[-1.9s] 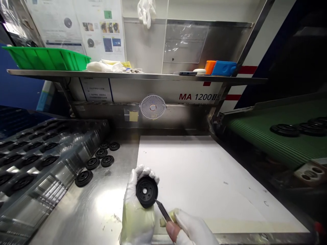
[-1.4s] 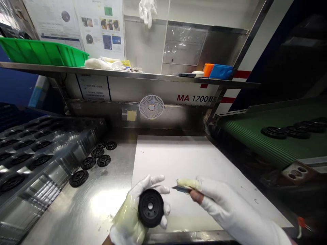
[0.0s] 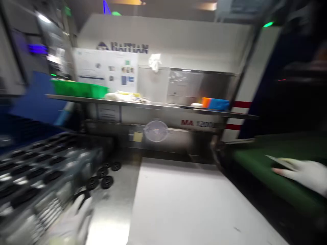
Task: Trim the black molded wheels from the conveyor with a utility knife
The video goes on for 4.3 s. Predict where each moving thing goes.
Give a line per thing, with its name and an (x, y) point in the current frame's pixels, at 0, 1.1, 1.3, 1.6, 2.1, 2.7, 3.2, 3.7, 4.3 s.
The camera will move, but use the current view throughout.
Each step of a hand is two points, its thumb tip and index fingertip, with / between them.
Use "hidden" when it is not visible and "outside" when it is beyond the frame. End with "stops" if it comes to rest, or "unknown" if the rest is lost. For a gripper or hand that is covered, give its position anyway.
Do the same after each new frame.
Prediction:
utility knife: hidden (180, 220) (184, 228) (185, 235) (161, 221) (162, 222) (162, 223) (161, 222) (155, 227)
black molded wheel: hidden (159, 237) (164, 236) (174, 232) (151, 225) (153, 218) (153, 217) (153, 218) (152, 215)

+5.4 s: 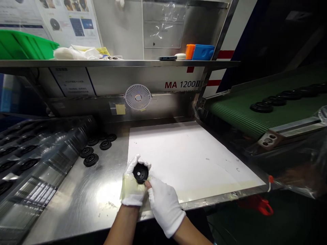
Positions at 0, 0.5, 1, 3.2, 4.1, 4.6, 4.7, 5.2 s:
utility knife: (147, 182) (147, 180) (146, 182) (225, 178) (180, 171) (176, 176) (177, 176) (178, 179)
black molded wheel: (140, 173) (140, 171) (141, 171) (147, 180) (145, 194) (147, 198) (147, 198) (148, 201)
left hand: (140, 159)/(138, 157) (136, 161)/(138, 154) (140, 162)/(138, 155) (143, 168)/(147, 162) (140, 175)/(158, 189) (144, 177)/(161, 190) (144, 177)/(159, 197) (144, 178)/(164, 198)
right hand: (150, 180)/(148, 185) (150, 180)/(147, 184) (149, 182)/(147, 188) (209, 166)/(201, 169) (158, 180)/(160, 184) (154, 180)/(158, 196) (154, 181)/(159, 200) (154, 186)/(162, 205)

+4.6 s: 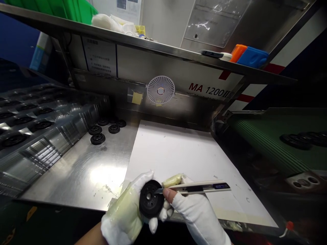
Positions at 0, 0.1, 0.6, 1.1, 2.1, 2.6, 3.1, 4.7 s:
utility knife: (194, 189) (194, 189) (193, 191) (196, 193) (206, 199) (204, 201) (202, 202) (299, 130)
left hand: (152, 175)/(169, 196) (152, 175)/(166, 203) (151, 175)/(170, 206) (151, 175)/(168, 205) (171, 198)/(167, 185) (170, 199)/(167, 190) (171, 206)/(166, 194) unknown
right hand: (168, 184)/(166, 202) (166, 185)/(165, 206) (163, 189)/(166, 212) (166, 191)/(167, 214) (183, 192)/(183, 192) unknown

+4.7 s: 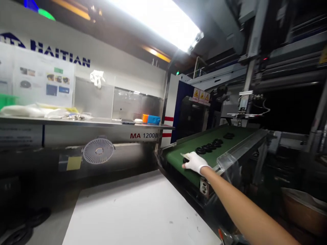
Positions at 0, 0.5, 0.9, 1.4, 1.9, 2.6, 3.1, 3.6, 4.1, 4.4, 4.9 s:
utility knife: (186, 157) (174, 207) outside outside outside outside outside outside outside outside outside
black molded wheel: (187, 161) (165, 230) outside outside outside outside outside outside outside outside outside
right hand: (184, 157)/(186, 154) (171, 219)/(172, 220) outside outside outside outside outside outside outside outside outside

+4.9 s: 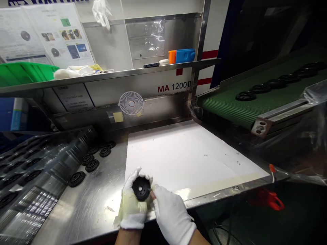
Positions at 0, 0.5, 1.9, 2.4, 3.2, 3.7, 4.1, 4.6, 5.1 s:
utility knife: (152, 191) (154, 190) (201, 178) (208, 188) (197, 206) (201, 211) (201, 213) (201, 215) (203, 214)
black molded wheel: (141, 189) (142, 190) (152, 190) (148, 195) (151, 220) (152, 233) (151, 232) (153, 233) (155, 231)
left hand: (139, 175)/(138, 169) (140, 174)/(141, 170) (136, 169)/(139, 166) (136, 175)/(143, 169) (149, 202)/(152, 183) (147, 238)/(157, 189) (149, 238)/(159, 191) (151, 240)/(163, 194) (152, 238)/(163, 193)
right hand: (155, 193)/(152, 194) (157, 194)/(153, 192) (203, 186)/(195, 185) (209, 189)/(197, 186) (159, 208)/(162, 208) (162, 213)/(169, 226) (158, 218)/(167, 232) (164, 217)/(165, 223) (163, 213)/(164, 216)

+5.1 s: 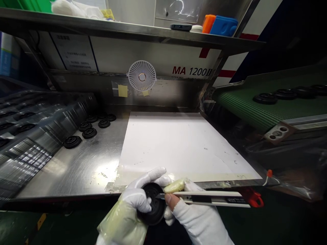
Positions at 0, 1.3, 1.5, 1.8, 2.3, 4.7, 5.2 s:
utility knife: (204, 199) (198, 180) (200, 188) (205, 197) (205, 199) (265, 78) (159, 149)
black molded wheel: (151, 203) (159, 203) (158, 195) (157, 199) (159, 200) hidden (83, 140)
black molded wheel: (265, 99) (265, 99) (265, 99) (265, 99) (265, 99) (248, 96) (146, 165)
left hand: (148, 209)/(164, 172) (159, 187)/(163, 175) (161, 189)/(158, 181) (163, 194)/(159, 185) (162, 198)/(158, 186) unknown
right hand: (163, 189)/(160, 192) (182, 174)/(176, 185) (176, 181)/(174, 187) (175, 188)/(169, 192) (167, 200)/(169, 206) (255, 85)/(256, 87) (159, 154)/(156, 152)

